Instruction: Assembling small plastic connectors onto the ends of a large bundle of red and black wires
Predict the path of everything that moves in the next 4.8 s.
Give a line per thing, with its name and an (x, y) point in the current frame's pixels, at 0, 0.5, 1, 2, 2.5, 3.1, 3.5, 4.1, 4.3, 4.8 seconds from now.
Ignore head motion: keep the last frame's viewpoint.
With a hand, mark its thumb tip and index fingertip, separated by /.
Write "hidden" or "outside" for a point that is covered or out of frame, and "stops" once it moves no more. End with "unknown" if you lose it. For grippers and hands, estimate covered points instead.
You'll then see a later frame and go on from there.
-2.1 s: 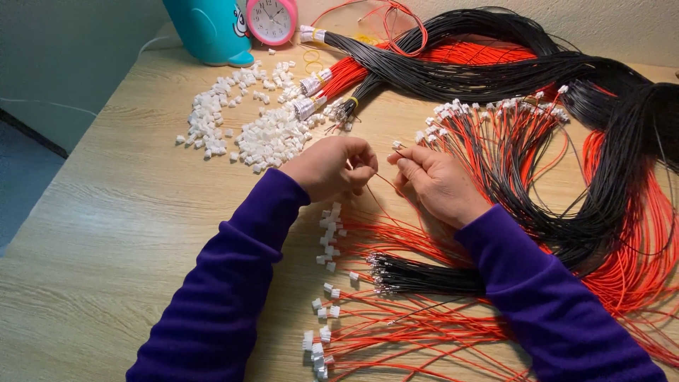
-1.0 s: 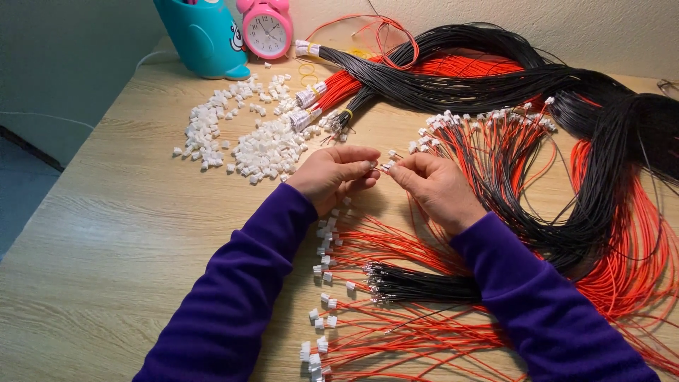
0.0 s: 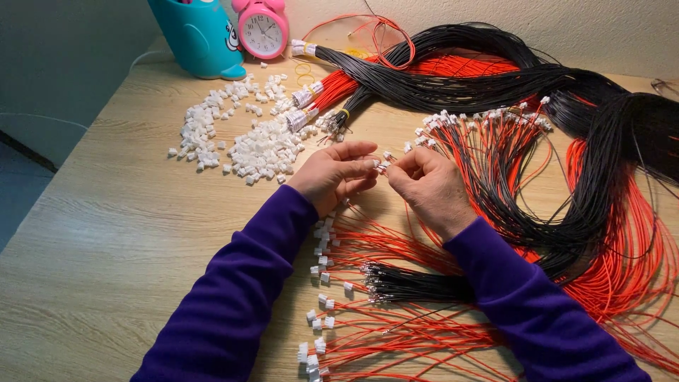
small bunch of black wires: hidden hidden hidden (411, 281) (420, 255) (399, 174) (399, 170) (397, 166) (394, 172) (404, 162)
red wire with white connector: hidden hidden hidden hidden (363, 223) (390, 186) (394, 184) stops
left hand: (376, 163)/(375, 148) (379, 164)/(376, 149) (382, 167)/(377, 148) (373, 204)/(361, 202) (341, 216)/(346, 208) (375, 177)/(383, 166) (375, 172)/(386, 155) (378, 167)/(382, 158) (384, 169)/(384, 164) (384, 166)/(386, 165)
right hand: (388, 173)/(392, 173) (389, 172)/(392, 173) (382, 172)/(388, 162) (412, 303)/(419, 281) (419, 263)/(425, 266) (406, 183)/(407, 185) (407, 177)/(401, 179) (403, 169)/(400, 183) (399, 173)/(398, 187) (398, 173)/(399, 172)

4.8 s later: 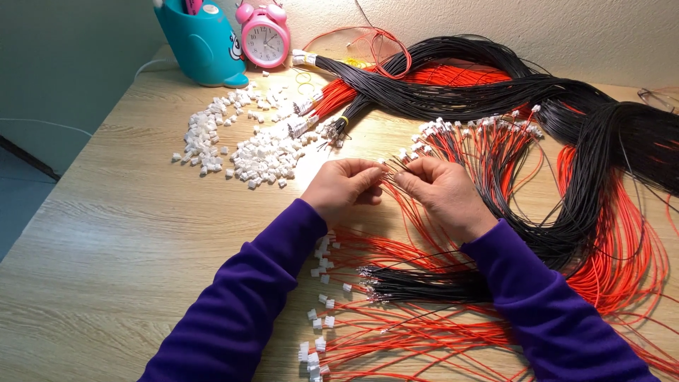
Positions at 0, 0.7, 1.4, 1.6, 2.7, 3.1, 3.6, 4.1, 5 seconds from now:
red wire with white connector: (393, 188) (392, 185) (392, 185) (392, 186) (390, 190) (391, 189) (390, 189) (391, 187) (387, 212)

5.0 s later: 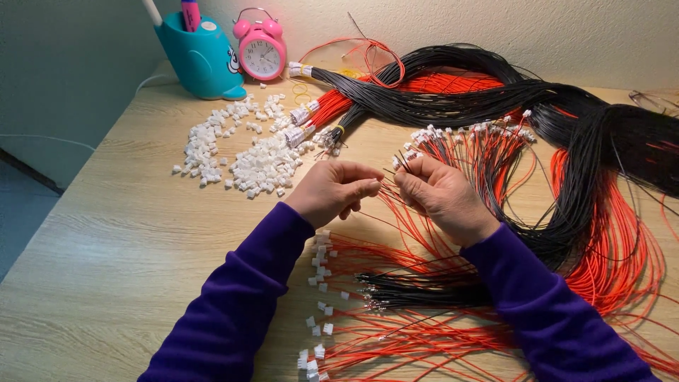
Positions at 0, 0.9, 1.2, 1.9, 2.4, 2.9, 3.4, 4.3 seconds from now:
small bunch of black wires: (404, 166) (401, 167) (404, 171) (412, 238) stops
red wire with white connector: (382, 220) (386, 202) (392, 234) (463, 310) (486, 280) (469, 272) (457, 279) (507, 305)
left hand: (378, 186)/(380, 175) (370, 186)/(374, 184) (362, 222)/(372, 219) (431, 320)/(431, 313) (491, 273)/(491, 274) (399, 239)/(402, 251) (412, 255)/(397, 288) (397, 294)/(396, 301)
right hand: (393, 175)/(394, 178) (392, 177)/(391, 181) (398, 187)/(399, 184) (477, 300)/(467, 287) (470, 289)/(468, 283) (495, 296)/(491, 294) (478, 300)/(474, 294) (629, 253)/(617, 244)

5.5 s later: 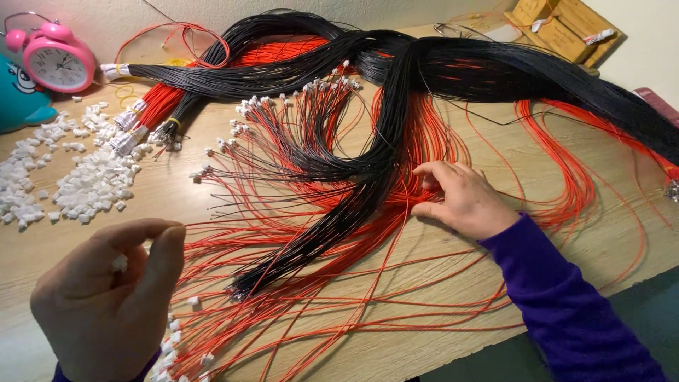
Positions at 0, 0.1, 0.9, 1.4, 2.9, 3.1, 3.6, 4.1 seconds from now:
red wire with white connector: (286, 225) (288, 224) (294, 241) (261, 233) (314, 188) (311, 189) (331, 186) (331, 193)
left hand: (177, 227)/(172, 230) (188, 226)/(179, 230) (196, 260)/(192, 268) (182, 254)/(177, 259) (316, 234)/(317, 218) (319, 241)/(326, 223) (324, 247)/(328, 228) (348, 230)/(340, 213)
right hand: (413, 212)/(417, 176) (419, 216)/(422, 178) (397, 235)/(402, 180) (303, 236)/(293, 217) (313, 181)/(311, 185) (313, 188)/(309, 185) (321, 164)/(322, 166) (313, 165)/(316, 173)

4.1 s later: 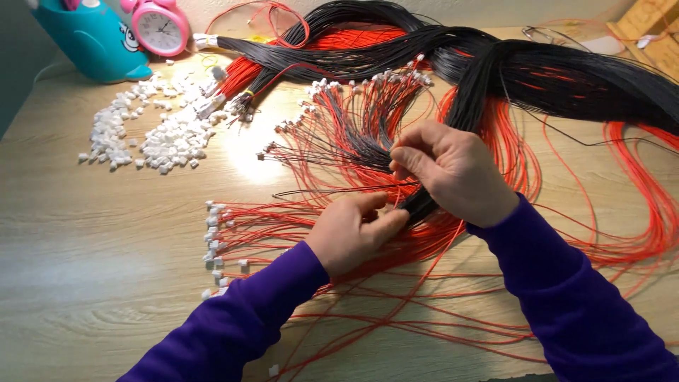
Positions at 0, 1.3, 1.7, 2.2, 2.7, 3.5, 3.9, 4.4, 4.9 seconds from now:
red wire with white connector: (397, 180) (357, 200) (396, 197) (397, 198) (396, 195) (396, 201) (397, 198) (497, 123) (531, 92)
left hand: (406, 220)/(398, 204) (411, 190)/(416, 184) (405, 190)/(418, 182) (405, 204)/(424, 187) (410, 193)/(418, 180) (415, 199)/(420, 187) (415, 195)/(419, 184) (406, 190)/(411, 182) (403, 188)/(407, 183)
right hand: (388, 149)/(389, 157) (379, 191)/(361, 182) (472, 180)/(486, 185) (440, 131)/(430, 130) (470, 172)/(474, 170) (453, 158)/(441, 160) (455, 160)/(447, 160) (510, 111)/(506, 110) (559, 88)/(555, 92)

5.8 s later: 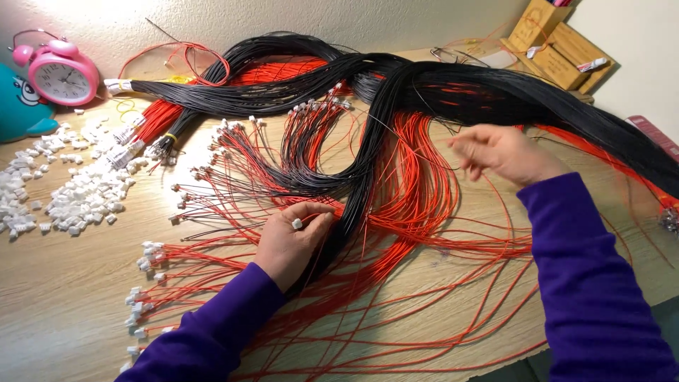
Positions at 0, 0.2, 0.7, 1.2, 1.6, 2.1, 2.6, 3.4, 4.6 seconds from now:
red wire with white connector: (430, 149) (420, 151) (492, 88) (475, 79) outside (431, 65) (407, 16) (369, 124) (418, 184)
left hand: (331, 215)/(334, 218) (331, 216)/(334, 217) (333, 220)/(336, 221) (414, 170)/(403, 129) (416, 27)/(433, 36) (385, 57)/(391, 75) outside/(334, 18) (292, 105)/(278, 132) (431, 282)/(402, 275)
right hand: (458, 146)/(451, 144) (438, 165)/(434, 166) (566, 66)/(554, 68) (538, 49)/(528, 61) (449, 130)/(455, 108) (401, 155)/(418, 158) (422, 145)/(430, 154) (434, 146)/(430, 129) (450, 120)/(447, 127)

